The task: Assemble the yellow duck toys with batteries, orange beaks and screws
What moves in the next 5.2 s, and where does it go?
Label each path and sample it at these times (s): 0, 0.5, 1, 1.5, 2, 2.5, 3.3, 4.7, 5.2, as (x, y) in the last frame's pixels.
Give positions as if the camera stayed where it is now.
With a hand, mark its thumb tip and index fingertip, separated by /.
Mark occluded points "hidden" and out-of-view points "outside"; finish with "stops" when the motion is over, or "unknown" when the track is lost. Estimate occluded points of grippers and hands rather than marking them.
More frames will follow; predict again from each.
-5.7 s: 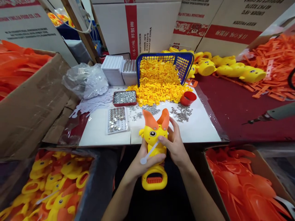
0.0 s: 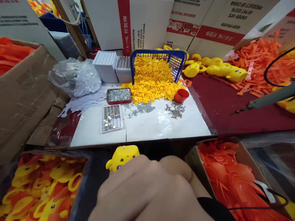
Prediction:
yellow duck toy body with loop handle: hidden hidden (124, 177) (117, 167) (117, 173) (121, 174) (126, 185) (113, 189) (111, 183)
silver button battery: hidden hidden hidden hidden hidden hidden hidden (123, 157) (117, 153)

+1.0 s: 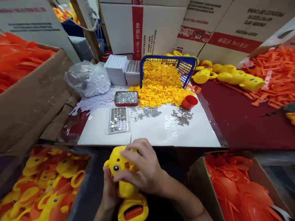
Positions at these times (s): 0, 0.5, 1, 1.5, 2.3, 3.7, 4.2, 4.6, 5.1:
yellow duck toy body with loop handle: (127, 183) (120, 171) (118, 177) (123, 178) (128, 191) (115, 194) (113, 188) (115, 187) (132, 180)
silver button battery: hidden hidden hidden hidden hidden (126, 162) (120, 156) (119, 157) hidden
left hand: (107, 163)/(124, 151) (93, 154)/(100, 142) (103, 149)/(114, 145) (106, 151)/(115, 143) (123, 150)/(128, 144) (109, 155)/(118, 146) (101, 155)/(109, 142) (97, 158)/(107, 144) (118, 159)/(122, 143)
right hand: (109, 185)/(115, 161) (123, 131)/(120, 127) (128, 119)/(125, 124) (118, 145)/(113, 147) (140, 155)/(135, 154) (128, 117)/(123, 120) (128, 115)/(124, 117) (118, 137)/(112, 141) (138, 153)/(137, 158)

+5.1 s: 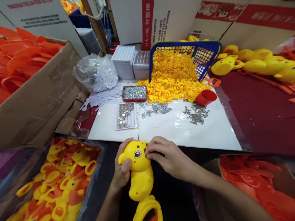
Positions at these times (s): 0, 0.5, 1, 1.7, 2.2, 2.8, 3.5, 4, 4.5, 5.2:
yellow duck toy body with loop handle: (141, 180) (158, 180) (167, 145) (160, 141) (162, 140) (166, 147) (168, 149) (169, 151) stops
small yellow battery cover: hidden hidden hidden hidden (181, 127) (174, 128) (168, 125) hidden hidden hidden
left hand: (126, 158)/(130, 141) (153, 161)/(157, 144) (152, 124)/(153, 132) (145, 117)/(147, 130) (156, 119)/(148, 111) (165, 135)/(166, 127) (168, 135)/(167, 122) (170, 137)/(176, 130) (167, 134)/(172, 128) (168, 134)/(172, 130)
right hand: (148, 153)/(146, 159) (167, 160)/(164, 147) (171, 124)/(167, 115) (167, 100)/(162, 103) (187, 133)/(185, 136) (178, 131)/(174, 131) (174, 134)/(166, 132) (186, 111)/(183, 113) (186, 110)/(186, 112) (192, 109)/(189, 112)

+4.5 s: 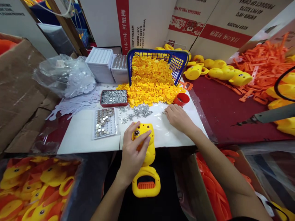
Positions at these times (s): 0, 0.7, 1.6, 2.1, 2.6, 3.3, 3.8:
yellow duck toy body with loop handle: (147, 157) (147, 157) (148, 155) (149, 154) (165, 157) stops
grey electric screwdriver: (276, 114) (276, 114) (276, 114) (286, 96) hidden hidden (272, 121)
left hand: (147, 137)/(151, 131) (147, 138)/(151, 133) (150, 136)/(151, 136) (153, 132)/(156, 132) (169, 134)/(171, 137) (168, 133)/(171, 135) (169, 133)/(170, 130)
right hand: (165, 112)/(165, 113) (169, 111)/(167, 113) (185, 124)/(182, 118) (289, 95)/(269, 99) (235, 110)/(236, 110) (215, 123)/(224, 119) (216, 122)/(222, 119)

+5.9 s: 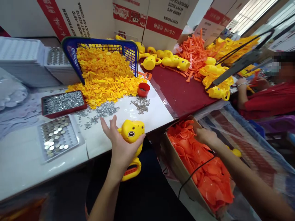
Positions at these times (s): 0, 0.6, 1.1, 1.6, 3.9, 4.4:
yellow duck toy body with loop handle: (133, 146) (142, 168) (129, 185) (121, 187) hidden (124, 149)
orange beak half: hidden (165, 154) (138, 165) (134, 166) hidden (123, 117)
left hand: (142, 134)/(118, 115) (150, 157)/(139, 133) (136, 172)/(130, 144) (133, 172)/(127, 147) unknown
right hand: (189, 131)/(190, 128) (179, 146)/(167, 150) (155, 150)/(138, 164) (146, 157)/(135, 162) unknown

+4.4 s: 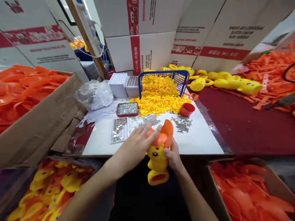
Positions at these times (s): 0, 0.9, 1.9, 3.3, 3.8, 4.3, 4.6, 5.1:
yellow duck toy body with loop handle: (158, 161) (157, 160) (153, 156) (160, 144) (161, 139) stops
grey electric screwdriver: outside outside outside outside (260, 116) (247, 115) (246, 116) (247, 114)
orange beak half: (168, 131) (159, 130) (164, 147) (194, 136) (190, 131) stops
orange beak half: (155, 136) (142, 137) (139, 149) (181, 124) (180, 120) stops
left hand: (142, 142)/(162, 127) (147, 139)/(141, 130) (153, 166)/(136, 137) (189, 147)/(193, 141) (142, 128)/(142, 124) (140, 119)/(143, 118) (145, 118)/(146, 120) (143, 119)/(143, 118)
right hand: (163, 148)/(158, 134) (155, 144)/(154, 137) (157, 174)/(156, 142) unknown

